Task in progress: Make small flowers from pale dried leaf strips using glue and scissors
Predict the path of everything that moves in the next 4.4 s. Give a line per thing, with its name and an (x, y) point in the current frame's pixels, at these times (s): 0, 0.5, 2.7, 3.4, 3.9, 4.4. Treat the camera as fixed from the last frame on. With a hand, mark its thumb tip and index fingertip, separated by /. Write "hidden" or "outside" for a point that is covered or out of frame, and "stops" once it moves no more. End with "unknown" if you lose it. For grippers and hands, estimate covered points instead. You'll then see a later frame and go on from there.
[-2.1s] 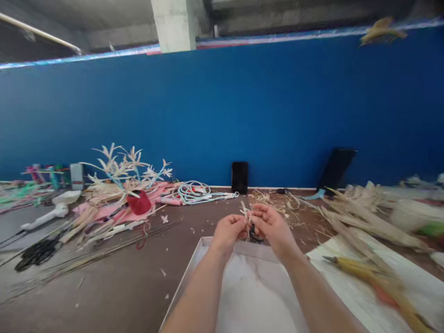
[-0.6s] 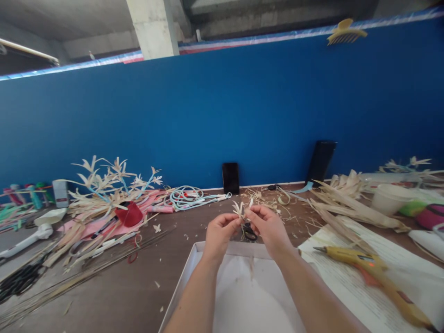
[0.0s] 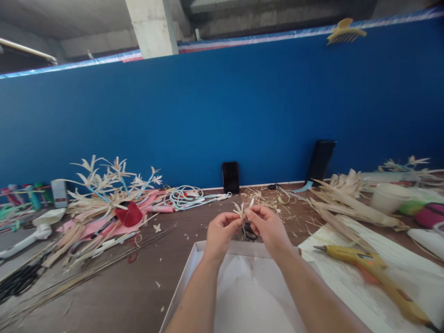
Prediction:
yellow hot glue gun: (363, 263) (363, 263) (361, 261) (327, 232) (289, 227) (283, 227)
right hand: (247, 210)/(247, 213) (246, 209)/(246, 213) (366, 278)/(390, 292) (316, 252)/(314, 245) (278, 240)/(278, 246) (273, 236)/(272, 242)

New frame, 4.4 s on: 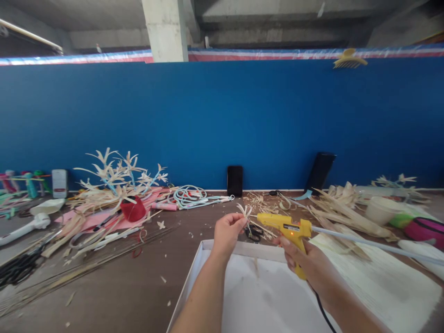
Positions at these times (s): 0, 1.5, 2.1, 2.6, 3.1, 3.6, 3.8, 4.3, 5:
right hand: (281, 237)/(278, 243) (280, 235)/(284, 255) (280, 235)/(288, 258) (282, 235)/(285, 255) (277, 237)/(282, 251) unknown

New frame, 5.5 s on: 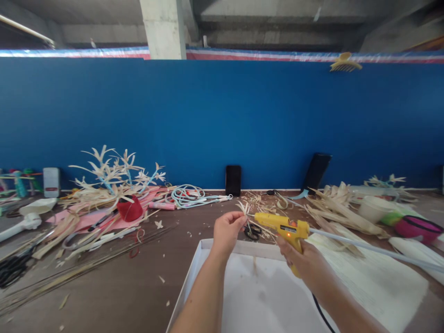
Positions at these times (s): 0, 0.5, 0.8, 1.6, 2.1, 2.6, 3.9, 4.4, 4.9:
yellow hot glue gun: (289, 228) (289, 228) (289, 229) (345, 247) (342, 253) (342, 259) stops
right hand: (277, 234)/(283, 251) (278, 234)/(283, 251) (277, 235)/(282, 251) (336, 250)/(339, 259) (339, 260)/(344, 263) unknown

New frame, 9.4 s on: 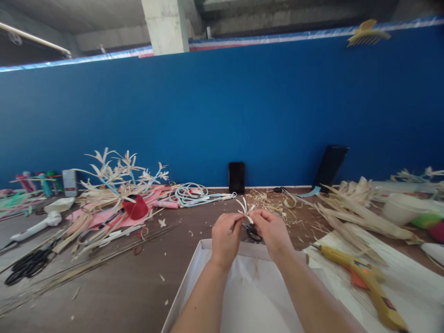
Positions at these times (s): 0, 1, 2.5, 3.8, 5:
small pale dried-leaf flower: (246, 211) (239, 206) (242, 208) (242, 209) (252, 222)
left hand: (241, 219)/(246, 217) (240, 214)/(241, 214) (240, 213)/(242, 209) (242, 217)/(244, 216) (253, 229)/(254, 232)
right hand: (251, 211)/(248, 217) (245, 216)/(242, 214) (242, 218)/(239, 217) (243, 219)/(238, 217) (254, 216)/(253, 221)

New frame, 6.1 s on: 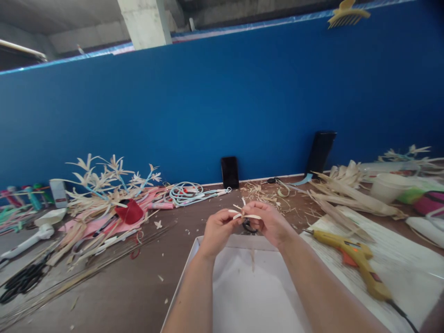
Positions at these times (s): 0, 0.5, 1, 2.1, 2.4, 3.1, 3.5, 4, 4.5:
small pale dried-leaf flower: (243, 213) (243, 212) (243, 212) (237, 205) (238, 204) (239, 204) (238, 206) stops
left hand: (243, 220)/(244, 220) (243, 220)/(243, 219) (243, 219)/(243, 219) (235, 212)/(239, 207) (234, 212)/(239, 203) (234, 212)/(237, 210) (236, 212)/(237, 210) (238, 213)/(242, 215) (236, 214)/(241, 214)
right hand: (246, 207)/(247, 213) (246, 208)/(247, 212) (246, 208)/(247, 213) (236, 209)/(234, 205) (237, 206)/(236, 205) (238, 206)/(236, 204) (236, 209)/(234, 204) (237, 211)/(233, 212) (237, 211)/(234, 211)

